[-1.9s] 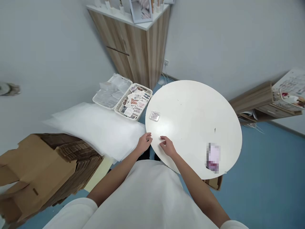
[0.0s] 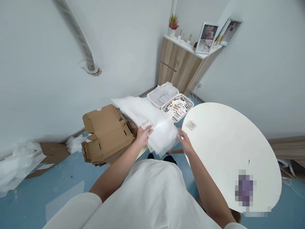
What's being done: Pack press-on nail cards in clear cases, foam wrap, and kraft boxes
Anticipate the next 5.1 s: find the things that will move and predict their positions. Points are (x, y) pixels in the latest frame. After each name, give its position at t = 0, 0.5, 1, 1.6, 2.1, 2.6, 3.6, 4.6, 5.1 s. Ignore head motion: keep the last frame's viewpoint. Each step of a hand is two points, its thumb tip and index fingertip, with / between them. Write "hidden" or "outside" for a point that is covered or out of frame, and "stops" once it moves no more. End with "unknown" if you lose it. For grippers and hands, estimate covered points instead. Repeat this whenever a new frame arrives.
white foam wrap sheet: (152, 122) (150, 126) (166, 126) (217, 142) (208, 151) (211, 148) (212, 151) (208, 141) (208, 141)
left hand: (152, 126)/(149, 122) (159, 139)/(156, 134) (167, 132)/(161, 126) (219, 139)/(219, 139) (213, 143)/(212, 138) (212, 142)/(217, 136) (203, 160)/(204, 150) (185, 125)/(185, 121) (189, 130)/(191, 125)
right hand: (177, 136)/(176, 130) (162, 123)/(163, 116) (194, 132)/(186, 129) (245, 168)/(244, 161) (224, 169)/(226, 163) (222, 155)/(218, 148) (217, 169)/(221, 160) (196, 136)/(198, 130) (201, 138)/(203, 132)

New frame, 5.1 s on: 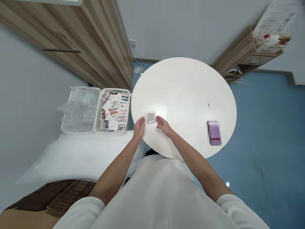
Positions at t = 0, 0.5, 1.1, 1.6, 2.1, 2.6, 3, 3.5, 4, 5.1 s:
clear case of press-on nails: (150, 118) (181, 131) (181, 138) (181, 138) (181, 138) (181, 138) (184, 142) hidden hidden hidden
white foam wrap sheet: (168, 118) (168, 118) (168, 118) (182, 126) (182, 129) (183, 131) (183, 132) (183, 132) (184, 134) (181, 131)
left hand: (144, 125)/(143, 117) (172, 137)/(174, 129) (176, 145)/(176, 137) (177, 155)/(177, 148) (175, 151)/(176, 151) (176, 145)/(175, 145) (182, 153)/(186, 148) (180, 154)/(181, 149) (182, 153)/(184, 148) (178, 152)/(181, 143)
right hand: (158, 127)/(157, 115) (190, 140)/(190, 130) (191, 149)/(188, 139) (188, 155)/(187, 150) (190, 151)/(188, 152) (192, 150)/(191, 151) (192, 146)/(191, 145) (186, 154)/(186, 148) (187, 151)/(187, 149) (184, 153)/(183, 146)

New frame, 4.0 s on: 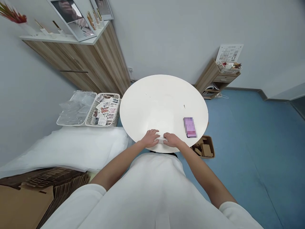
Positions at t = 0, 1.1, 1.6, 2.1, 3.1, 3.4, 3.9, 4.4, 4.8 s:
white foam wrap sheet: (161, 127) (160, 127) (160, 127) (159, 128) (159, 134) (159, 130) (159, 130) (159, 132) (158, 133)
left hand: (158, 141)/(160, 139) (157, 144)/(160, 136) (158, 139)/(158, 137) (148, 128)/(148, 125) (154, 146)/(158, 140) (153, 133)/(151, 135) (145, 131)/(144, 126) (155, 139)/(158, 132) (155, 139)/(156, 138)
right hand: (164, 142)/(164, 140) (162, 146)/(162, 140) (164, 139)/(164, 138) (171, 133)/(173, 129) (163, 149)/(162, 139) (165, 133)/(167, 136) (174, 135)/(173, 129) (163, 140)/(162, 133) (163, 141)/(163, 139)

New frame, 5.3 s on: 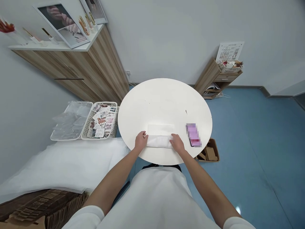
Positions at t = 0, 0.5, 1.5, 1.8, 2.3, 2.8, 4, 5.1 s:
white foam wrap sheet: (159, 139) (161, 138) (161, 139) (160, 137) (160, 136) (156, 137) (162, 135) (161, 147)
left hand: (148, 137)/(147, 134) (162, 154)/(165, 143) (169, 150)/(166, 145) (164, 146)/(164, 145) (162, 146)/(149, 142) (152, 140)/(143, 140) (161, 148)/(163, 141) (157, 158)/(163, 145)
right hand: (172, 141)/(172, 136) (169, 144)/(177, 137) (168, 142)/(167, 140) (167, 144)/(166, 140) (165, 149)/(165, 139) (166, 144)/(163, 134) (166, 137)/(165, 135) (167, 154)/(161, 144)

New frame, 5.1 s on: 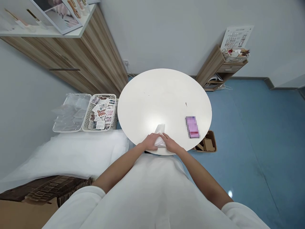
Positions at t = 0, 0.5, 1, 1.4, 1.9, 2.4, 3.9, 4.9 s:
white foam wrap sheet: (160, 138) (161, 134) (160, 132) (159, 132) (159, 132) (159, 132) (126, 111) (126, 111)
left hand: (156, 148)/(161, 136) (158, 138)/(159, 137) (156, 133)/(154, 136) (156, 133)/(156, 128) (157, 135)/(153, 127) (155, 137)/(153, 131) (125, 122)/(120, 113) (124, 124)/(119, 118)
right hand: (166, 145)/(160, 135) (161, 142)/(161, 140) (161, 133)/(165, 129) (161, 135)/(160, 129) (165, 137)/(164, 129) (165, 138)/(163, 133) (126, 118)/(129, 110) (132, 124)/(135, 118)

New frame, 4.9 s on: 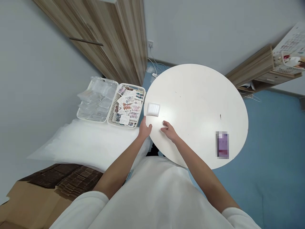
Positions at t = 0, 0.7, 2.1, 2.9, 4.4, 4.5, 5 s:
flat kraft box blank: (36, 207) (36, 207) (60, 193) (44, 202) (160, 138) (172, 137) (189, 138)
left hand: (150, 125)/(146, 116) (164, 156)/(162, 150) (73, 226)/(79, 221) outside (139, 170)/(132, 161) (154, 161)/(148, 152) (177, 145)/(176, 136)
right hand: (161, 128)/(163, 121) (169, 155)/(166, 150) (76, 199)/(79, 191) (63, 227)/(69, 202) (196, 155)/(189, 147) (208, 155)/(199, 148) (215, 157)/(209, 151)

